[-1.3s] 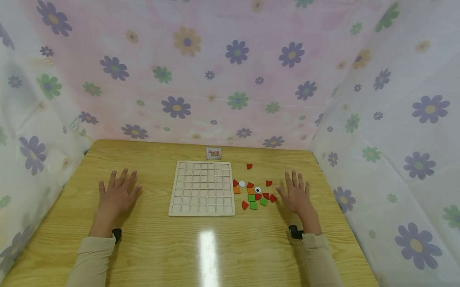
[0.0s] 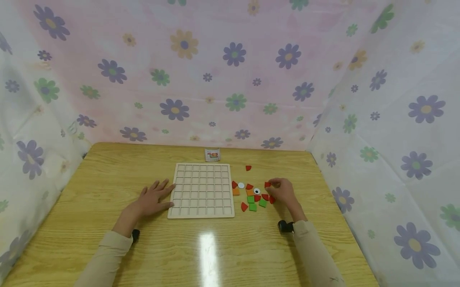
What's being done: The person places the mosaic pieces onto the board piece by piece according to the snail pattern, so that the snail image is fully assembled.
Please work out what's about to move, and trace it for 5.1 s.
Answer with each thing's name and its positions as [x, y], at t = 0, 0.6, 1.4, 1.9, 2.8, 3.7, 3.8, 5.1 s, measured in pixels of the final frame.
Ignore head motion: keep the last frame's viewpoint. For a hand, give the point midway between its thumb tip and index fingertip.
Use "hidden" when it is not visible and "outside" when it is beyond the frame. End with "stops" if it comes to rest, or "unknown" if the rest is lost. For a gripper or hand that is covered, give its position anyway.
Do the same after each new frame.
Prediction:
red quarter-circle mosaic piece: [267, 184] [266, 183] [267, 179] [267, 179] [260, 186] [260, 185] [260, 184] [236, 187]
right hand: [272, 186] [274, 186] [275, 183] [274, 181] [266, 185] [265, 185] [265, 184] [243, 187]

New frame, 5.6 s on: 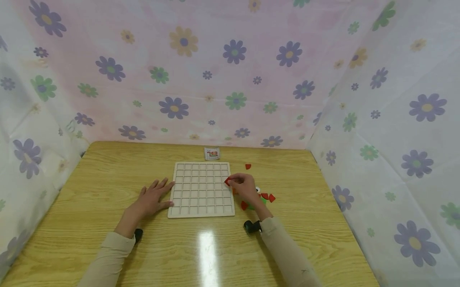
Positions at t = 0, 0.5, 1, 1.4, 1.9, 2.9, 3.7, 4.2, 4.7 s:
red quarter-circle mosaic piece: [227, 182] [219, 179] stops
right hand: [232, 181] [224, 177] [222, 177] [221, 178] [221, 179] [225, 174] [259, 184] [276, 192] [276, 198]

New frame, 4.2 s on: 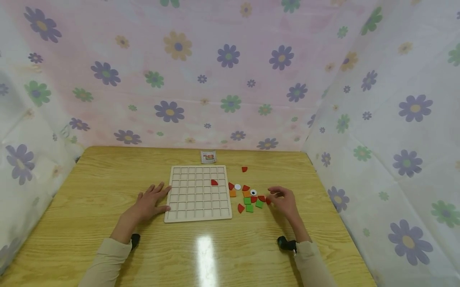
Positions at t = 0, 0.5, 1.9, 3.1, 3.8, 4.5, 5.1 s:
red quarter-circle mosaic piece: [268, 201] [269, 200] [269, 197] [261, 197] [244, 193] [226, 196] [219, 193]
right hand: [272, 194] [272, 200] [275, 199] [266, 195] [248, 191] [233, 195] [225, 192]

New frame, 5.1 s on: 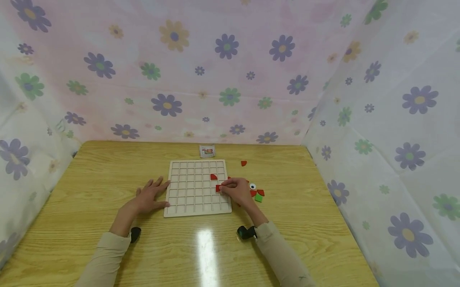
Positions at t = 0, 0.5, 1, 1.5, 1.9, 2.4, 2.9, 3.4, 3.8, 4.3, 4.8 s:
right hand: [224, 187] [223, 185] [221, 183] [221, 183] [220, 181] [219, 182] [220, 183] [220, 182] [220, 181] [237, 175] [251, 179]

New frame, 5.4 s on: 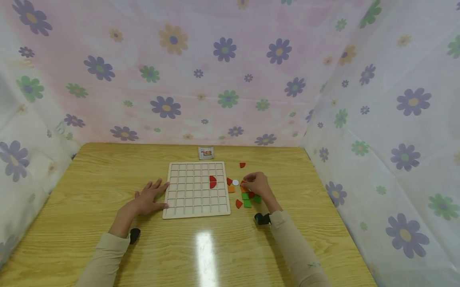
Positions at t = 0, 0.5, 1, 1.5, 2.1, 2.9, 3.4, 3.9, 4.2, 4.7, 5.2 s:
orange square mosaic piece: [244, 190] [244, 190] [243, 190] [240, 188] [239, 190] [236, 185] [227, 184] [219, 182] [216, 182] [212, 180] [207, 180]
right hand: [247, 182] [248, 183] [247, 190] [245, 189] [242, 192] [241, 183] [232, 183] [223, 181] [220, 181] [217, 178] [212, 177]

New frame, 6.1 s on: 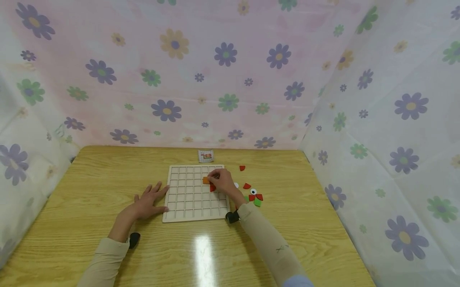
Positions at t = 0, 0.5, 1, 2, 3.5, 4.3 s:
right hand: [211, 179] [210, 179] [210, 180] [221, 175] [236, 195] [236, 195]

